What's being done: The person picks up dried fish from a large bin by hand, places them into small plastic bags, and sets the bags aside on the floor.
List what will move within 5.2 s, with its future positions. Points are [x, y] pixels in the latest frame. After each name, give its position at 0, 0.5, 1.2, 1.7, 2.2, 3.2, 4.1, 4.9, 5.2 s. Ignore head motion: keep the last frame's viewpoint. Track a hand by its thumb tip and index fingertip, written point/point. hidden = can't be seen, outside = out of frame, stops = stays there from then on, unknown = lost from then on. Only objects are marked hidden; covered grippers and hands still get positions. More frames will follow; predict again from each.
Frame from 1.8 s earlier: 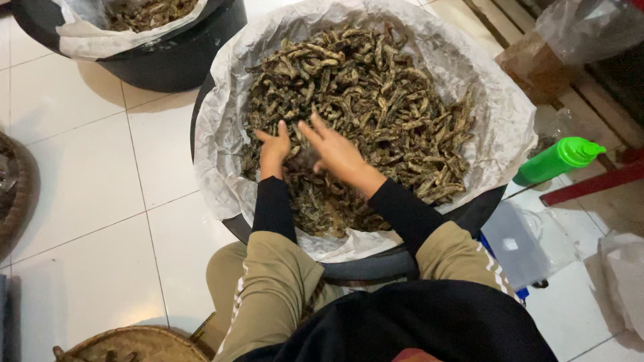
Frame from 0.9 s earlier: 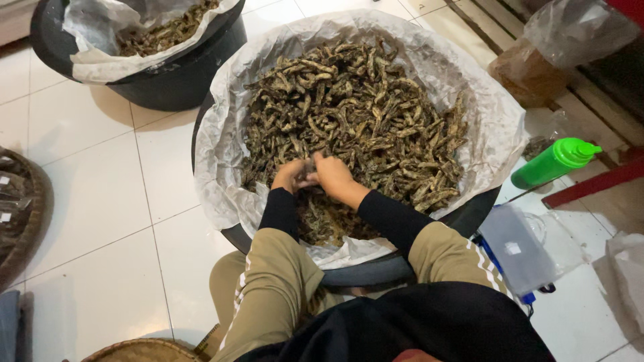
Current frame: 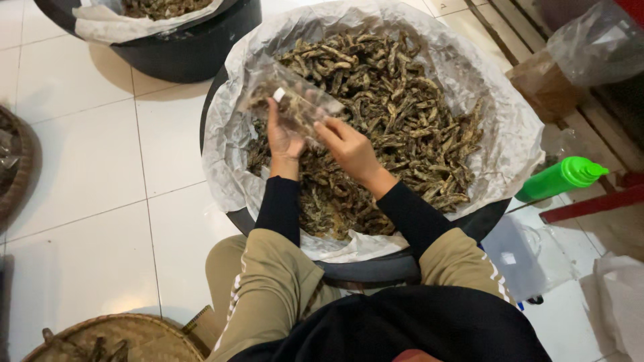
small clear plastic bag with white label: [294, 103] [300, 103] [317, 106] [309, 109] [283, 109] [304, 114] [302, 120] [300, 123] [315, 123]
left hand: [269, 100]/[286, 87] [273, 99]/[287, 98] [300, 105]/[319, 99] [287, 108]/[312, 103] [279, 108]/[283, 103] [275, 112]/[292, 104] [271, 118]/[286, 111] [270, 124]/[286, 115] [289, 121]/[307, 114]
right hand: [326, 134]/[315, 120] [336, 124]/[337, 120] [339, 115]/[337, 113] [327, 134]/[326, 120] [340, 167]/[333, 155] [347, 122]/[351, 121] [344, 130]/[340, 125] [353, 128]/[364, 110] [339, 124]/[349, 115]

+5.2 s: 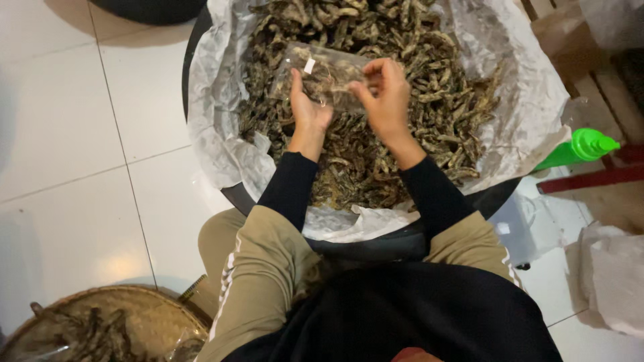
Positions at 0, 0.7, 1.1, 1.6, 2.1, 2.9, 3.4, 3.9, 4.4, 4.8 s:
small clear plastic bag with white label: [324, 76] [314, 76] [308, 72] [328, 87] [308, 71] [308, 80] [283, 67] [319, 72] [318, 75] [143, 184]
left hand: [291, 71]/[312, 64] [276, 78]/[295, 66] [272, 82]/[289, 69] [296, 77]/[318, 70] [269, 81]/[288, 66] [270, 85]/[286, 70] [248, 84]/[262, 67] [285, 74]/[303, 62] [301, 69]/[320, 65] [122, 208]/[123, 194]
right hand: [355, 80]/[367, 70] [365, 86]/[363, 82] [339, 170]/[335, 163] [359, 79]/[368, 73] [367, 150]/[362, 134] [367, 80]/[379, 76] [368, 133]/[367, 128] [382, 69]/[388, 63] [349, 90]/[342, 77] [386, 90]/[388, 91]

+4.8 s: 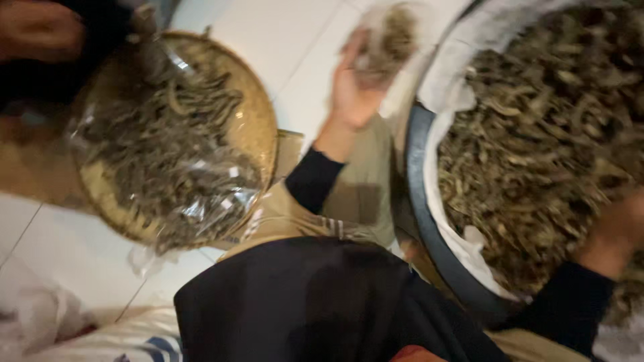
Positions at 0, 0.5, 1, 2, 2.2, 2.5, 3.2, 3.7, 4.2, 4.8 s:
small clear plastic bag with white label: [387, 42] [205, 147] [191, 131] hidden hidden hidden hidden hidden hidden hidden
small clear plastic bag with white label: hidden hidden hidden hidden hidden hidden hidden [380, 65] outside [630, 53]
left hand: [355, 44]/[367, 34] [223, 142]/[229, 125] [205, 142]/[220, 118] [368, 108]/[366, 81] [368, 113]/[368, 86] [366, 116]/[368, 88] [374, 114]/[379, 86] [367, 70]/[360, 47] outside [604, 70]/[611, 78]
right hand: [627, 179]/[626, 182] [636, 164]/[636, 173] outside outside outside outside outside outside outside outside

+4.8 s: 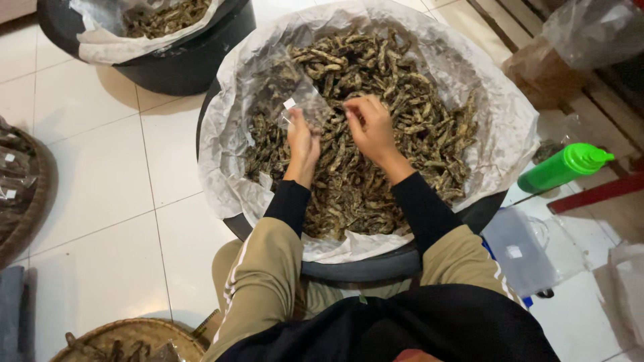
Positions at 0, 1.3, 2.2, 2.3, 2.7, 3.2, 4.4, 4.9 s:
small clear plastic bag with white label: [292, 96] [275, 122] [306, 113] [329, 116] [272, 122] [308, 113] [300, 103] [299, 111]
left hand: [292, 111]/[303, 107] [237, 119]/[263, 112] [309, 108]/[290, 87] [324, 114]/[309, 90] [229, 105]/[228, 86] [247, 111]/[253, 102] [246, 117]/[268, 117] [248, 113]/[266, 114]
right hand: [348, 113]/[346, 105] [312, 157]/[301, 143] [314, 141]/[304, 113] [318, 134]/[312, 101] [308, 153]/[292, 133] [300, 222]/[288, 198] [313, 202]/[302, 195] [362, 126]/[356, 94]

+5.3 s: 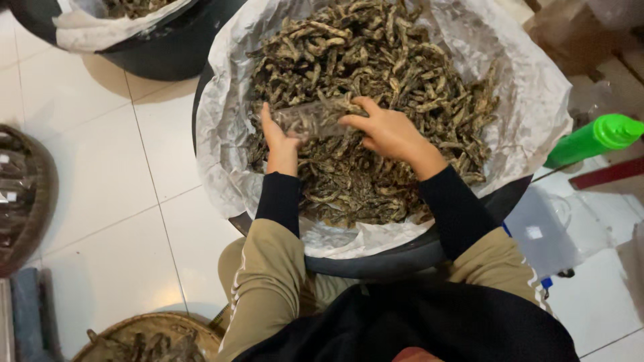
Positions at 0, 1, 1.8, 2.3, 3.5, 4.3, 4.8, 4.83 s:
small clear plastic bag with white label: [314, 118] [329, 119] [329, 106] [332, 111] [289, 100] [295, 92] [302, 96] [307, 94]
dried fish pieces: hidden hidden hidden hidden hidden hidden [336, 149] [339, 133]
left hand: [264, 105]/[281, 106] [292, 106]/[315, 114] [288, 104]/[318, 100] [279, 97]/[303, 96] [232, 109]/[265, 91] [245, 113]/[267, 94] [252, 111]/[274, 91] [252, 111]/[275, 90]
right hand: [367, 139]/[343, 117] [362, 122]/[361, 111] [366, 108]/[365, 99] [374, 103]/[375, 102] [357, 123]/[355, 114] [310, 194]/[302, 180] [331, 161]/[333, 150] [335, 146]/[337, 134]

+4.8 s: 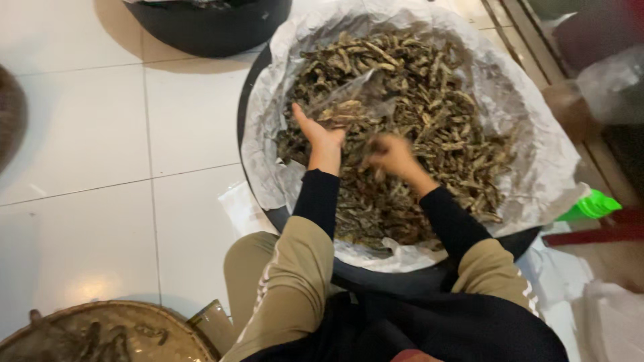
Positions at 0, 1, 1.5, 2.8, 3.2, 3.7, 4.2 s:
small clear plastic bag with white label: [350, 103] [384, 113] [375, 112] [369, 108] [386, 112] [373, 109] [361, 96]
dried fish pieces: [374, 147] [450, 95] [467, 99] [436, 99] hidden hidden hidden
left hand: [294, 105]/[318, 91] [319, 117]/[350, 104] [319, 112]/[348, 102] [316, 115]/[352, 102] [339, 105]/[362, 99] [317, 96]/[334, 81] [301, 104]/[321, 88]
right hand: [368, 158]/[372, 147] [435, 102]/[457, 93] [457, 99]/[472, 91] [432, 116]/[436, 96] [426, 121]/[429, 112] [415, 135]/[416, 128] [418, 128]/[419, 128]

